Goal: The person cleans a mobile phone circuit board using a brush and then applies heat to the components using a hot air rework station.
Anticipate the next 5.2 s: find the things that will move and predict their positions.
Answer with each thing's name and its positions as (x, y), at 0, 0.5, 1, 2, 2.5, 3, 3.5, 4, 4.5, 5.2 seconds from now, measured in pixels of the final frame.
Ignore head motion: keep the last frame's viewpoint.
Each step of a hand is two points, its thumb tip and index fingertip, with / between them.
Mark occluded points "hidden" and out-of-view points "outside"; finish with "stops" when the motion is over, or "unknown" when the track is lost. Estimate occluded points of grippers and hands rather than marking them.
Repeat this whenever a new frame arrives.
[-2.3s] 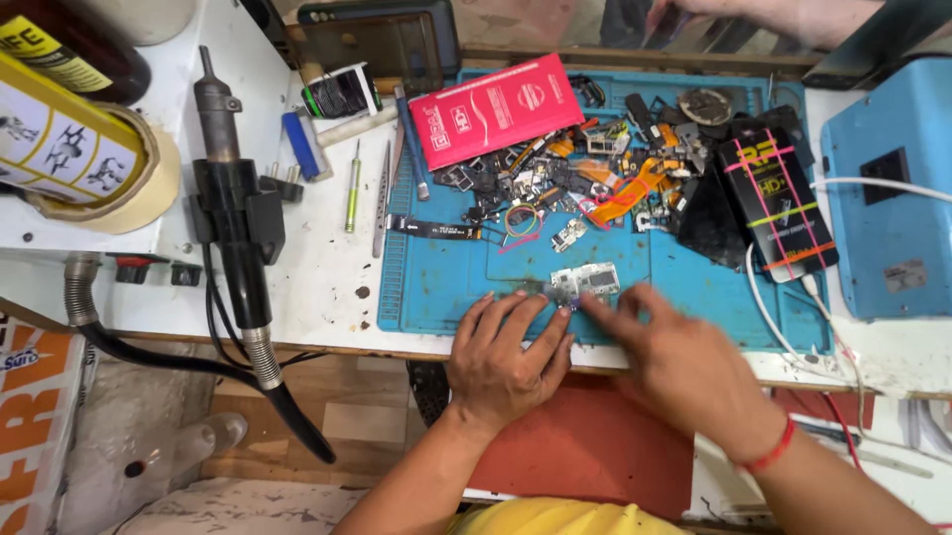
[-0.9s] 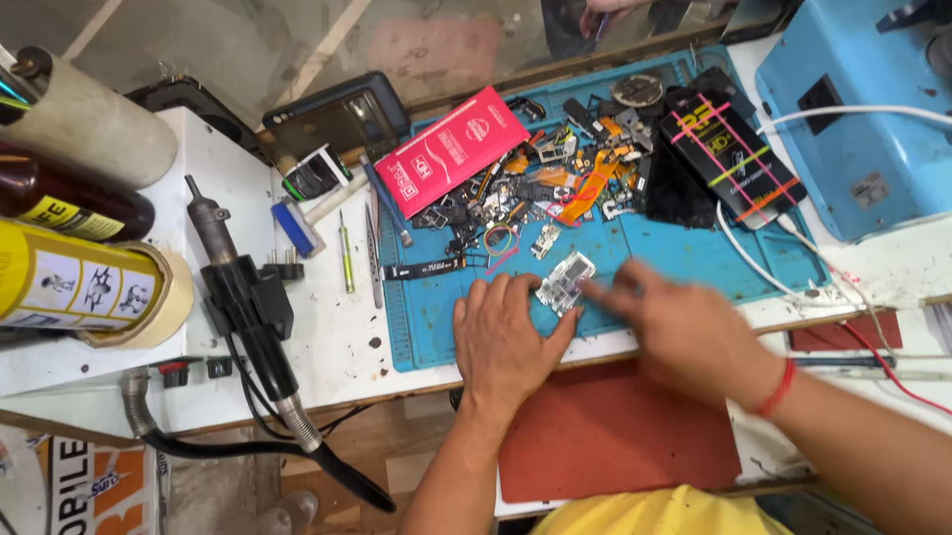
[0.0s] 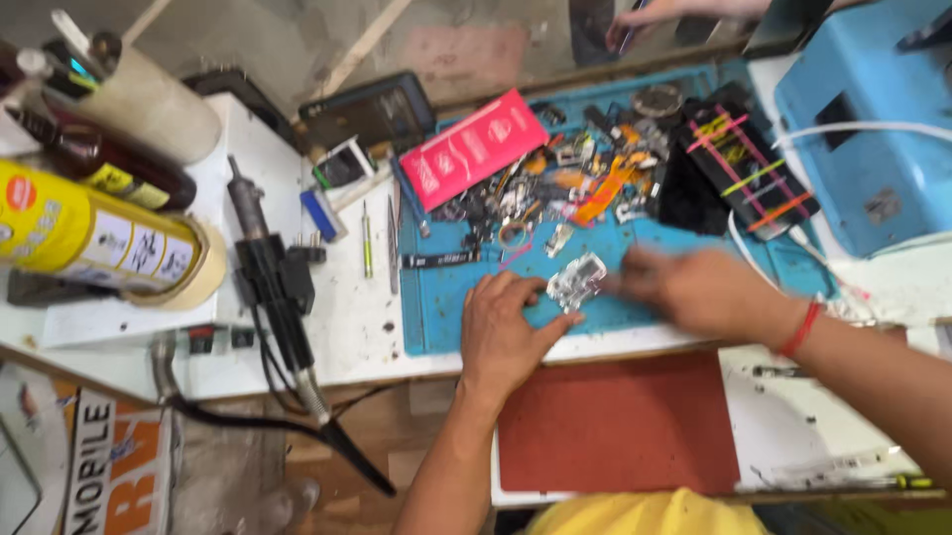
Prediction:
purple and teal toothbrush: (610, 284) (594, 243) (598, 267) (680, 258) (694, 253) stops
black hot air gun with hose: (272, 282) (272, 282) (272, 282) (216, 272) (554, 361) (479, 312) (470, 297) (483, 312) (489, 313) (496, 321)
left hand: (577, 317)/(542, 287) (575, 317)/(543, 289) (578, 319)/(542, 289) (221, 347)/(255, 326) (517, 355)/(510, 342) (478, 279)/(499, 284) (464, 269)/(492, 268) (473, 282)/(490, 280) (491, 280)/(503, 279) (499, 287)/(510, 282)
right hand: (659, 287)/(589, 259) (654, 279)/(592, 259) (650, 302)/(584, 271) (632, 298)/(630, 253) (583, 372)/(586, 301) (602, 319)/(591, 239) (593, 314)/(584, 256) (606, 309)/(593, 261) (611, 309)/(595, 266) (612, 314)/(603, 269)

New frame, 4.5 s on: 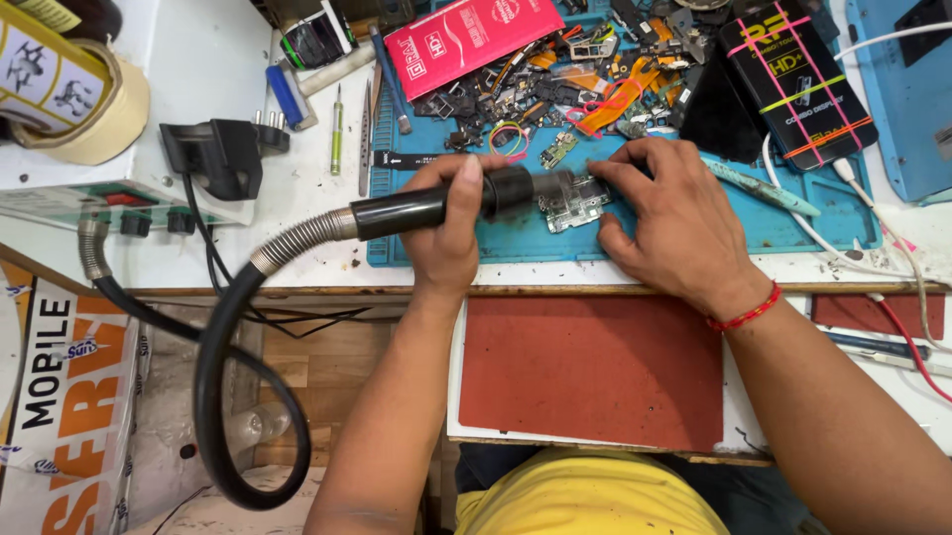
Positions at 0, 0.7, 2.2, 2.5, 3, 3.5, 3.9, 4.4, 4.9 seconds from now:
black hot air gun with hose: (461, 199) (464, 206) (466, 213) (465, 210) (458, 204) (450, 203) (445, 198) stops
left hand: (471, 166)/(487, 170) (477, 173)/(494, 173) (487, 174)/(505, 187) (485, 180)/(503, 181) (474, 171)/(488, 175) (463, 166)/(481, 169) (464, 163)/(483, 167) (451, 159)/(473, 165) (455, 161)/(474, 167)
right hand: (609, 217)/(596, 166) (610, 224)/(606, 171) (607, 205)/(588, 170) (609, 201)/(590, 167) (610, 196)/(594, 162) (611, 191)/(592, 157) (599, 195)/(581, 162) stops

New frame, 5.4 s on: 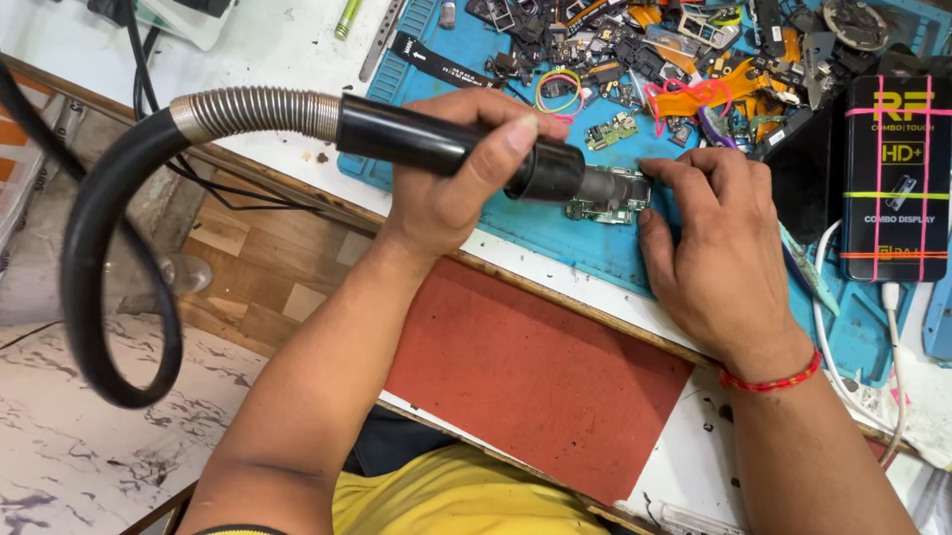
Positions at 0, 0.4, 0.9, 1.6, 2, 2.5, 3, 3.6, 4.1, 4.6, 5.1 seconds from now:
black hot air gun with hose: (473, 155) (464, 152) (473, 159) (479, 152) (484, 160) (469, 149) (467, 151) (448, 141) (457, 147) (466, 157) (463, 144)
left hand: (524, 130)/(546, 133) (511, 125)/(531, 139) (519, 131)/(539, 138) (527, 127)/(540, 131) (527, 133)/(545, 141) (507, 113)/(521, 127) (502, 115)/(516, 146) (475, 108)/(493, 118) (487, 114)/(505, 121) (506, 125)/(522, 141) (499, 109)/(515, 125)
right hand: (645, 218)/(648, 169) (647, 220)/(650, 170) (647, 219)/(652, 170) (647, 217)/(650, 167) (650, 219)/(652, 170) (655, 223)/(657, 174) (642, 244)/(647, 176) (631, 241)/(646, 184) (639, 239)/(646, 183) (647, 235)/(653, 173) (650, 238)/(645, 177)

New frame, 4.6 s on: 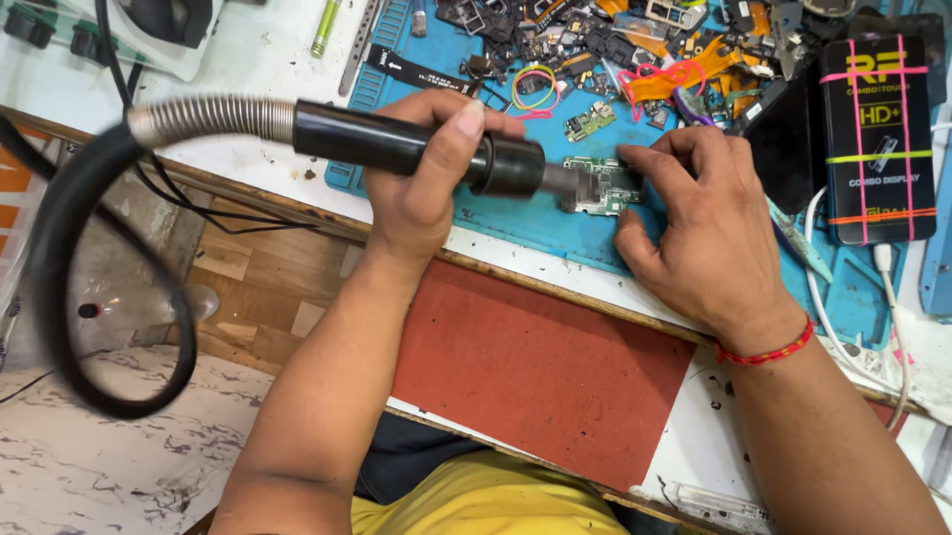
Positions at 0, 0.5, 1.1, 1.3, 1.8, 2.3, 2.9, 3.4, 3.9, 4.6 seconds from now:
green and silver phone circuit board: (604, 186) (599, 189) (599, 190) (601, 189) (603, 186) (600, 189) (598, 193) (599, 191) (597, 198) (596, 206)
black hot air gun with hose: (434, 153) (431, 140) (438, 146) (436, 146) (423, 132) (442, 144) (449, 132) (449, 148) stops
left hand: (470, 117)/(490, 132) (462, 101)/(482, 117) (474, 109)/(491, 124) (474, 110)/(491, 120) (449, 86)/(472, 107) (472, 108)/(492, 125) (482, 94)/(498, 109) (491, 118)/(515, 132) (490, 113)/(507, 124) (479, 112)/(503, 123)
right hand: (629, 217)/(629, 154) (632, 219)/(621, 158) (632, 216)/(625, 155) (634, 214)/(627, 152) (632, 217)/(632, 159) (638, 218)/(631, 159) (641, 208)/(633, 159) (641, 206)/(639, 157) (642, 211)/(640, 162) (639, 218)/(637, 172)

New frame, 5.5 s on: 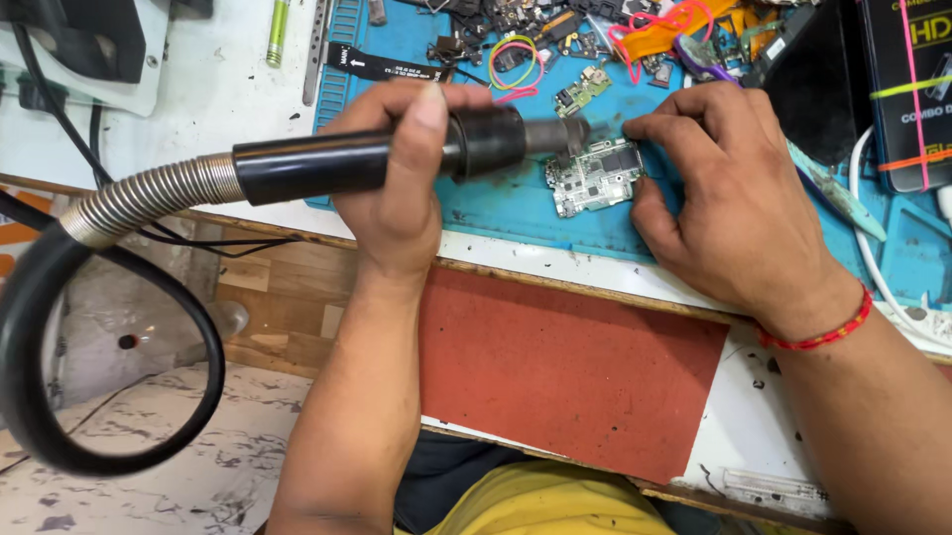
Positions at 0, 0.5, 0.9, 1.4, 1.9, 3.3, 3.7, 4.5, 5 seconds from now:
left hand: (432, 109)/(462, 121) (433, 106)/(457, 120) (449, 106)/(471, 111) (437, 106)/(466, 113) (462, 107)/(486, 121) (428, 105)/(453, 114) (439, 110)/(464, 115) (424, 118)/(453, 127) (428, 119)/(454, 136)
right hand: (647, 183)/(634, 127) (644, 182)/(629, 124) (643, 183)/(632, 124) (647, 188)/(636, 132) (630, 215)/(619, 125) (638, 194)/(620, 129) (639, 195)/(621, 130) (641, 191)/(630, 125) (641, 187)/(630, 121)

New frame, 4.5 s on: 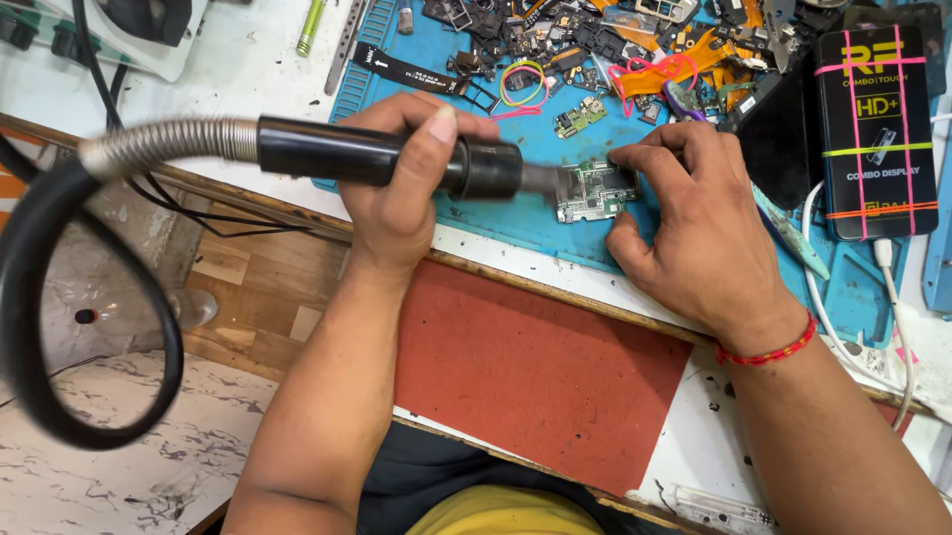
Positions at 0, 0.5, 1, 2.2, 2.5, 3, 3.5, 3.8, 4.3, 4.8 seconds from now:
green and silver phone circuit board: (597, 190) (596, 189) (593, 194) (588, 185) (584, 197) (580, 208) (582, 208) (577, 205) (581, 207) (581, 197)
black hot air gun with hose: (408, 162) (412, 169) (401, 155) (415, 185) (416, 179) (419, 176) (427, 184) (425, 170) (426, 180) (424, 169)
left hand: (439, 123)/(463, 136) (442, 124)/(463, 144) (433, 113)/(450, 127) (449, 149)/(468, 160) (454, 145)/(475, 149) (461, 145)/(477, 150) (467, 150)/(484, 145) (464, 135)/(479, 141) (474, 158)/(491, 163) (466, 142)/(479, 150)
right hand: (626, 219)/(621, 158) (626, 216)/(622, 154) (613, 226)/(606, 158) (643, 207)/(627, 155) (632, 210)/(621, 173) (624, 219)/(615, 180) (629, 214)/(629, 170) stops

